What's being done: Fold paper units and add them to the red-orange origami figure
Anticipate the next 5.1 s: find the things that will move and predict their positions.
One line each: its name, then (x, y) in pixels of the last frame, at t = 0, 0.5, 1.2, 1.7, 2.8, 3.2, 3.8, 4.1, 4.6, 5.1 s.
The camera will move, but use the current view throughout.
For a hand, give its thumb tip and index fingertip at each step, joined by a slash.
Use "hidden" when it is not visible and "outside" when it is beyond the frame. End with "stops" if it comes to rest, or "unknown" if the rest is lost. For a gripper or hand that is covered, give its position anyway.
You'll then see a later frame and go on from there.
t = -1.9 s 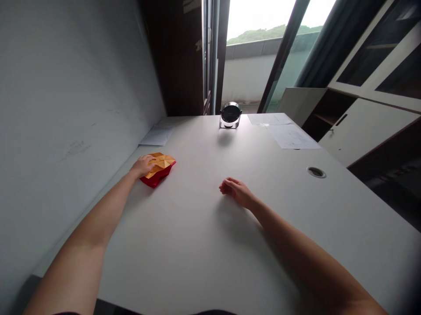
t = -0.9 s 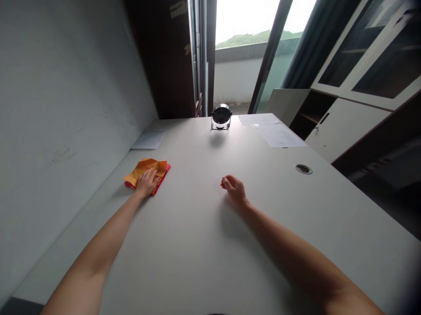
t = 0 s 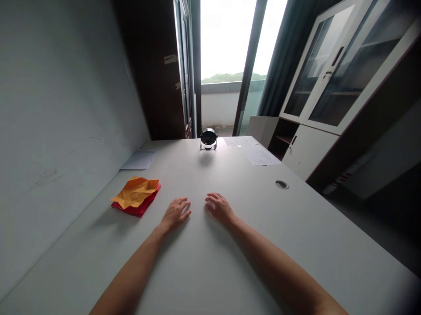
left hand: (190, 211)/(192, 204) (190, 213)/(192, 204) (189, 212)/(192, 205) (189, 212)/(193, 205) (188, 213)/(192, 206) (188, 213)/(192, 206) (196, 219)/(195, 202) (197, 220)/(196, 201) unknown
right hand: (209, 205)/(206, 201) (204, 212)/(201, 203) (205, 212)/(201, 203) (205, 212)/(201, 204) (208, 211)/(204, 205) (208, 214)/(205, 204) (201, 218)/(198, 207) (199, 223)/(197, 204) (198, 225)/(197, 203) (200, 221)/(196, 203)

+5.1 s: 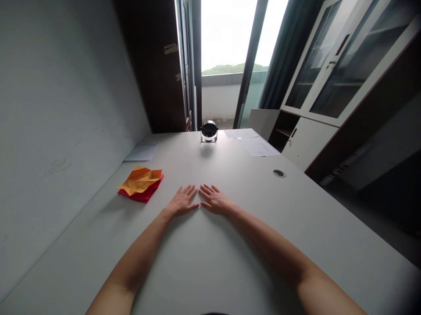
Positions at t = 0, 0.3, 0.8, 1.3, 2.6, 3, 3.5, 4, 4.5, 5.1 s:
orange origami paper: (140, 180) (140, 180) (140, 180) (140, 180) (140, 180) (140, 180) (140, 180) (140, 179) (153, 171) (199, 190)

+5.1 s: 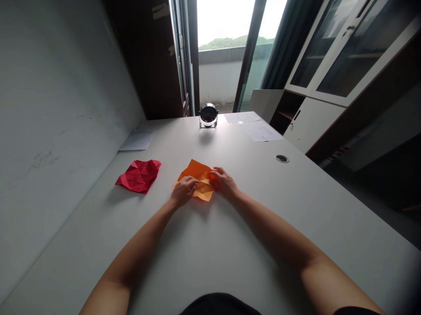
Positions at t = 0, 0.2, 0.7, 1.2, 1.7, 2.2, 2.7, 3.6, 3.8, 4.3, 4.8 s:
orange origami paper: (199, 179) (200, 180) (200, 184) (201, 184) (201, 182) (199, 182) (202, 183) (206, 179) (209, 179) (205, 177) (205, 176)
left hand: (196, 184)/(200, 184) (192, 186)/(196, 180) (199, 190)/(196, 181) (198, 179)/(199, 173) (199, 178)/(198, 168) (197, 177)/(195, 169) (195, 175)/(197, 173) (192, 173)/(192, 172) (200, 180)/(202, 176) (202, 184)/(202, 175) (197, 181)/(195, 171)
right hand: (212, 180)/(209, 174) (212, 180)/(210, 175) (208, 184)/(206, 182) unknown

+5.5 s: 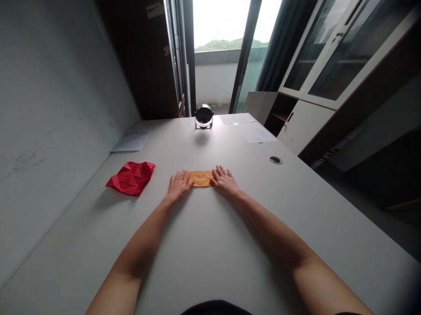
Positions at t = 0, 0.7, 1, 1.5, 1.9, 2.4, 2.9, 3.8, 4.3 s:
left hand: (193, 182)/(190, 173) (192, 183)/(186, 171) (191, 182)/(188, 169) (194, 182)/(197, 178) (192, 182)/(194, 180) (192, 184)/(194, 177) (192, 182)/(194, 180) (190, 178)/(192, 179) (184, 175)/(189, 170)
right hand: (210, 179)/(212, 169) (212, 178)/(213, 169) (207, 183)/(202, 176) (205, 183)/(200, 179) (210, 180)/(207, 174) (211, 181)/(209, 171) (212, 175)/(210, 171) (210, 175)/(208, 174) (201, 189)/(197, 189)

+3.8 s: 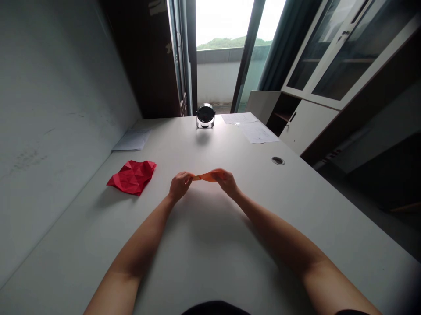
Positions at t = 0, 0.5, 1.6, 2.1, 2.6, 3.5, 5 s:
orange origami paper: (206, 177) (196, 175) (202, 179) (204, 177) (203, 182) (197, 176) (200, 179)
left hand: (192, 178)/(194, 179) (186, 174)/(191, 170) (198, 181)/(194, 166) (200, 186)/(204, 179) (200, 186)/(203, 182) (195, 183)/(195, 175) (200, 188)/(192, 173)
right hand: (212, 175)/(211, 174) (203, 188)/(199, 189) (210, 179)/(209, 182) (210, 178)/(210, 177) (211, 179)/(208, 181) (205, 186)/(202, 179) (210, 180)/(209, 176)

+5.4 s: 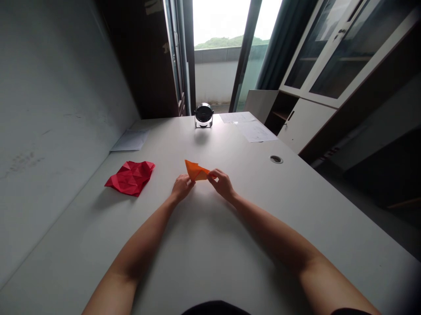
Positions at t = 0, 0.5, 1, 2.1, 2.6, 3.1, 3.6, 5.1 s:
orange origami paper: (197, 171) (202, 174) (206, 178) (204, 189) (196, 188) (200, 191) (201, 194) (202, 186)
right hand: (209, 176)/(208, 178) (209, 177)/(209, 173) (209, 178)/(209, 177) (210, 184)/(203, 180) (210, 183)/(205, 184) (204, 184)/(205, 186) (204, 184)/(204, 187) (205, 181)/(208, 185)

